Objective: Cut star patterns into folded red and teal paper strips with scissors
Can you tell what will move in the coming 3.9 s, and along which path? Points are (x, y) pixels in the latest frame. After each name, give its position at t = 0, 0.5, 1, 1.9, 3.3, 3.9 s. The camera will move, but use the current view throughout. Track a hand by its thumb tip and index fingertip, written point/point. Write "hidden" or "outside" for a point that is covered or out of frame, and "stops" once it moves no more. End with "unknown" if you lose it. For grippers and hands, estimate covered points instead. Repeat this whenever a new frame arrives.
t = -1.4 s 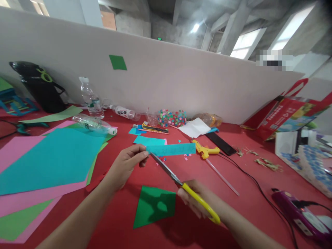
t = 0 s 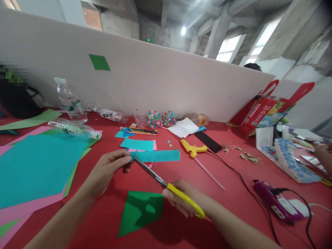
teal paper strip: (156, 156) (157, 155) (156, 149) (151, 138) (152, 139) (157, 165)
right hand: (160, 192)/(173, 205) (163, 190)/(174, 208) (159, 192)/(168, 209) (160, 194)/(170, 210) (156, 190)/(165, 210) (156, 192)/(160, 215)

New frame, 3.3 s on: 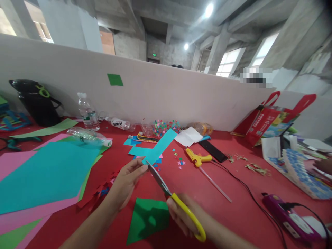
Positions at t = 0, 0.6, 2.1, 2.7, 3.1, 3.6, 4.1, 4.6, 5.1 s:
teal paper strip: (160, 147) (165, 172) (156, 180) (165, 178) (165, 173) (153, 175) (153, 182) stops
left hand: (147, 165)/(145, 168) (144, 161)/(143, 163) (143, 162)/(140, 168) (144, 162)/(142, 166) (144, 161)/(144, 162) (139, 158)/(139, 162) (143, 163)/(141, 168) (145, 165)/(141, 171) (145, 166)/(142, 173)
right hand: (163, 197)/(172, 218) (164, 198)/(168, 223) (169, 200)/(177, 222) (167, 199)/(176, 222) (165, 200)/(173, 219) (166, 203)/(172, 225) (168, 201)/(175, 223) (168, 201)/(179, 218) (170, 202)/(180, 218)

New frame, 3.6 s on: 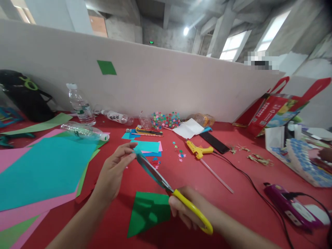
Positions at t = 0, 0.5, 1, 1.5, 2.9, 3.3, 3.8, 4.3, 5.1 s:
teal paper strip: (151, 170) (152, 177) (153, 177) (151, 178) (151, 179) (151, 178) stops
left hand: (136, 153)/(135, 157) (140, 157)/(138, 163) (142, 159)/(139, 166) (142, 160)/(140, 168) (141, 161)/(140, 167) (141, 160)/(140, 167) (142, 159)/(138, 168) (143, 157)/(141, 160) (142, 159)/(140, 159)
right hand: (166, 198)/(172, 219) (168, 196)/(176, 216) (168, 196)/(179, 211) (170, 196)/(180, 211) (171, 197)/(180, 212) (169, 196)/(180, 210) stops

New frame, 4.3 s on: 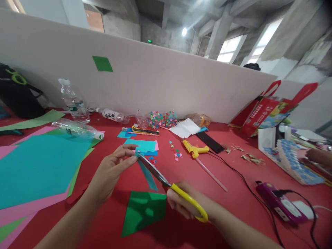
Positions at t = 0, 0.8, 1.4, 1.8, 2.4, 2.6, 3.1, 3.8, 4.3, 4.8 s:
teal paper strip: (147, 173) (148, 175) (146, 175) (144, 176) (145, 176) (148, 178) (152, 169) (162, 164) stops
right hand: (165, 191)/(174, 208) (166, 196)/(174, 208) (166, 194)/(176, 209) (165, 195)/(175, 209) (166, 193)/(176, 206) (165, 194)/(175, 209) (163, 198)/(179, 202) (168, 196)/(174, 211) (161, 196)/(171, 215) (162, 197)/(173, 212)

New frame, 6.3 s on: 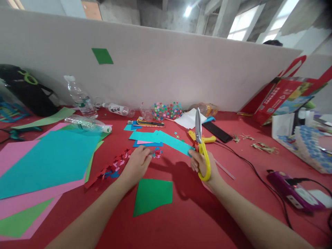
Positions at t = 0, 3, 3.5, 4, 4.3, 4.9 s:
yellow-handled scissors: (200, 144) (185, 156) (186, 157) (192, 149) (194, 150) (180, 170)
teal paper strip: (175, 142) (172, 171) (172, 169) (174, 172) (174, 170) (149, 158)
right hand: (188, 151)/(196, 161) (177, 162)/(180, 167) (175, 163)/(179, 168) (181, 155)/(186, 163) (181, 154)/(183, 162) (173, 177)/(184, 182)

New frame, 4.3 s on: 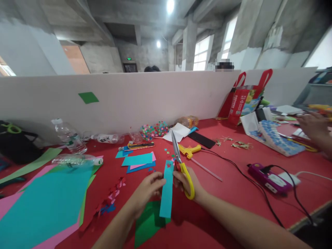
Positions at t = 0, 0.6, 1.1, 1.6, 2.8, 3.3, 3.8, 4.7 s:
yellow-handled scissors: (182, 165) (173, 186) (173, 194) (172, 196) (171, 195) (172, 194) (173, 192) (175, 190)
teal paper strip: (167, 189) (143, 183) (144, 192) (144, 193) (145, 194) (145, 193) (147, 193) (150, 193)
left hand: (168, 180)/(169, 180) (141, 172)/(139, 173) (140, 177)/(142, 180) (140, 178)/(141, 183) (140, 178)/(141, 183) (140, 177)/(141, 183) (139, 176)/(138, 183) (139, 178)/(139, 188)
right hand: (171, 171)/(174, 178) (167, 196)/(179, 198) (166, 201)/(179, 208) (165, 201)/(178, 212) (163, 200)/(178, 208) (164, 200)/(178, 208) (165, 199)/(178, 207) (168, 198)/(179, 206)

